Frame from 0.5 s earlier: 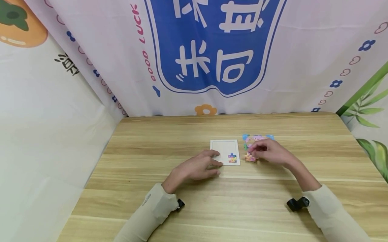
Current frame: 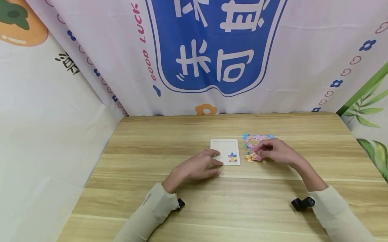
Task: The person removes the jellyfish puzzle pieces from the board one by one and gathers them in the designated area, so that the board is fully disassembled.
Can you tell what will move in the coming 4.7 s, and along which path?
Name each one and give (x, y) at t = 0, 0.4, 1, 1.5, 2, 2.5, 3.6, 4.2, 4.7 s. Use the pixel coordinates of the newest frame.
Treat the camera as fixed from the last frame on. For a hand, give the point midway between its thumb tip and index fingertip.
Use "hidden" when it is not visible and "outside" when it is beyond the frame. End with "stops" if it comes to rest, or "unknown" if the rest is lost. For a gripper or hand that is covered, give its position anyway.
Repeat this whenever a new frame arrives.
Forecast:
right hand: (251, 153) (254, 154) (256, 155) (256, 157) (255, 157) (249, 155) (233, 154) (229, 158) (228, 157)

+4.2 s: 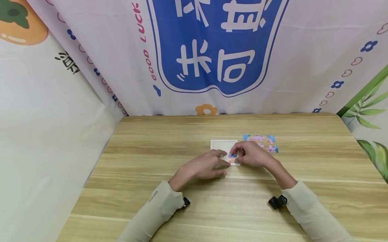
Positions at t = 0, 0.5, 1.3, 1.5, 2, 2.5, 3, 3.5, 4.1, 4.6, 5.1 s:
purple, blue and yellow corner puzzle piece: (233, 159) (233, 158) (233, 158) (233, 157) (238, 157) (247, 157) (255, 156) (262, 157) (268, 157) (274, 159) (276, 159)
right hand: (229, 158) (228, 158) (228, 154) (228, 153) (234, 152) (242, 153) (250, 152) (256, 152) (262, 152) (267, 153) (269, 154)

